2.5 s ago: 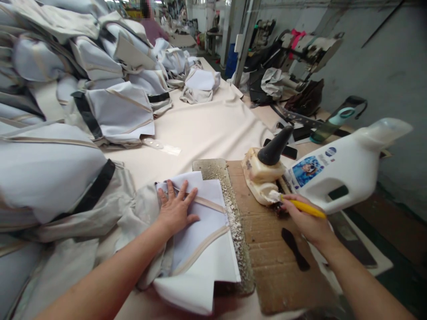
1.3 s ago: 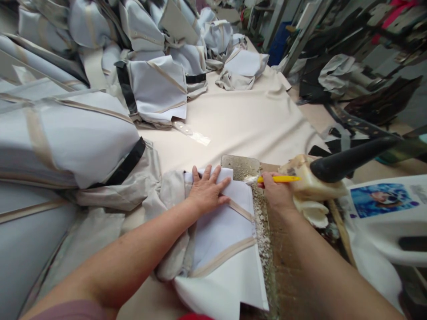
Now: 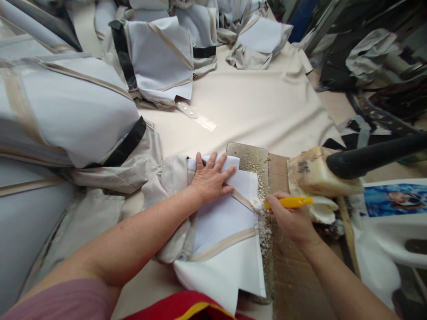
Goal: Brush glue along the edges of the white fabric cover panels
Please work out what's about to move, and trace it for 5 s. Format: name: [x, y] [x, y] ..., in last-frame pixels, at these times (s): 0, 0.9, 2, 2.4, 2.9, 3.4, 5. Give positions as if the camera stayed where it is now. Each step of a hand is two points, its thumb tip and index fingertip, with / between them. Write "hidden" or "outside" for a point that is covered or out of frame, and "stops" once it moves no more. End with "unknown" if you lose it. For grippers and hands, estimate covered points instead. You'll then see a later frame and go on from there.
yellow-handled glue brush: [283, 204] [302, 238] [323, 311] outside [291, 208] [289, 162] [344, 213]
white fabric cover with grey lining: hidden [208, 221] [206, 216] [205, 225] [205, 222] [207, 220] [218, 220]
right hand: [268, 195]/[268, 206] [278, 226]/[276, 236] [292, 292]/[283, 297] outside [279, 197]/[273, 206] [279, 157]/[272, 165] [330, 198]/[315, 200]

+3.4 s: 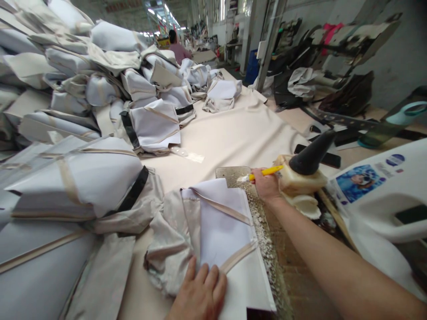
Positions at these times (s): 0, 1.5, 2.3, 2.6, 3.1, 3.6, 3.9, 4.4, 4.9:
yellow-handled glue brush: [262, 173] [307, 204] [263, 190] [267, 194] [266, 201] [271, 213] [272, 216] [279, 239] [279, 246]
white fabric cover with grey lining: [210, 242] [217, 238] [215, 234] [213, 236] [213, 238] [211, 235] [212, 236] [208, 226] [208, 228]
left hand: [222, 295]/[224, 279] [239, 198]/[236, 192] [243, 214]/[240, 200] [243, 214]/[238, 197] [243, 215]/[238, 198] [243, 215]/[239, 198] [243, 215]/[239, 198] [247, 266]/[246, 249] [246, 267]/[247, 249]
right hand: [253, 172]/[251, 179] [292, 195]/[287, 199] [254, 188]/[257, 198] [255, 191]/[258, 201] [256, 195]/[258, 204] [258, 208]/[263, 220] [260, 210]/[262, 220] [267, 232]/[269, 244] [268, 240]/[269, 251]

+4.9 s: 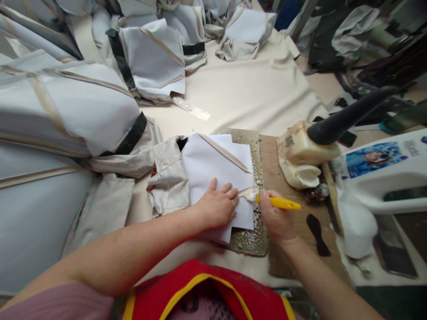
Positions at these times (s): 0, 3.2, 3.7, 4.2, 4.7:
yellow-handled glue brush: [272, 201] [60, 126] [125, 102] [154, 92] [125, 114]
white fabric cover with grey lining: [206, 180] outside outside outside outside
white fabric cover with black band: [148, 60] [148, 60] [148, 60] [132, 73] [70, 95]
stack of white fabric covers: [63, 142] outside outside outside outside
left hand: [237, 213]/[240, 201] [45, 213]/[34, 196] [20, 194]/[14, 182] [50, 194]/[39, 189] [41, 186]/[41, 181]
right hand: [264, 195]/[261, 204] [53, 138]/[58, 124] [121, 117]/[121, 106] [155, 97]/[154, 97] [130, 126]/[118, 120]

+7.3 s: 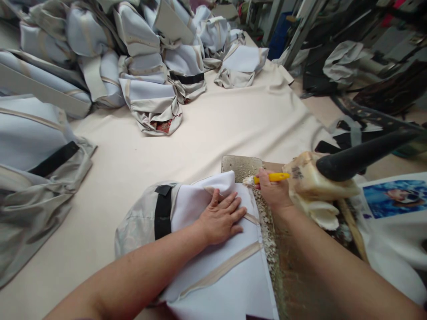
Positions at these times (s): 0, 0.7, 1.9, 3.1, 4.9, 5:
yellow-handled glue brush: [267, 179] hidden [285, 228] hidden outside [426, 314]
white fabric cover with black band: [197, 249] [197, 245] [192, 251] [188, 248] [208, 224] [199, 229]
left hand: [244, 229]/[245, 210] [243, 227]/[246, 215] [246, 273]/[250, 248] [245, 273]/[249, 250] [226, 260]/[229, 253] [225, 287]/[229, 277]

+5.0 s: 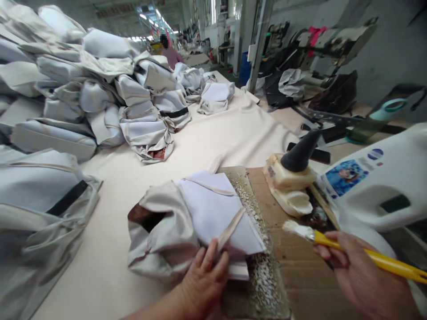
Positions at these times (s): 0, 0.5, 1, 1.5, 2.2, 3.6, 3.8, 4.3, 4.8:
yellow-handled glue brush: [357, 252] [264, 183] [236, 179] [236, 178] [241, 185] [255, 203] [252, 193] [249, 194] [267, 207]
white fabric cover with black band: [193, 227] [197, 232] [194, 230] [196, 234] [197, 234] [196, 236] [196, 235] [196, 233] [191, 228]
left hand: [226, 280]/[228, 272] [227, 206]/[225, 192] [226, 208]/[225, 192] [226, 209]/[225, 193] [227, 209]/[225, 193] [230, 214]/[226, 192] unknown
right hand: [337, 236]/[327, 236] [251, 178]/[251, 183] [229, 177]/[229, 182] [229, 176]/[230, 182] [233, 184]/[235, 191] [243, 200]/[248, 209] [244, 197]/[247, 205] [240, 196]/[244, 205] [255, 206]/[257, 204]

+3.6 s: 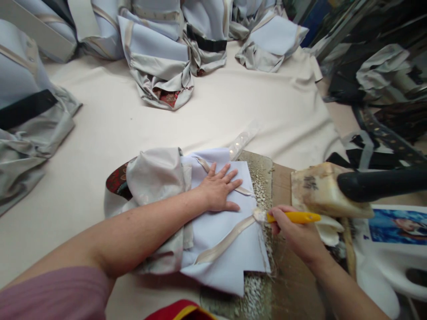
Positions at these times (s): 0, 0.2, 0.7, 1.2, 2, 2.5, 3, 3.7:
yellow-handled glue brush: [287, 217] [289, 204] [282, 203] [310, 234] [296, 236] [297, 270] [316, 297] [320, 303]
white fabric cover with black band: [190, 218] [190, 217] [191, 214] [190, 212] [190, 208] stops
right hand: [271, 206]/[271, 218] [275, 204]/[272, 214] [268, 199]/[267, 211] [295, 227]/[290, 221] [281, 227]/[277, 226] [276, 250]/[271, 256] [292, 278]/[285, 277] [290, 276]/[285, 289]

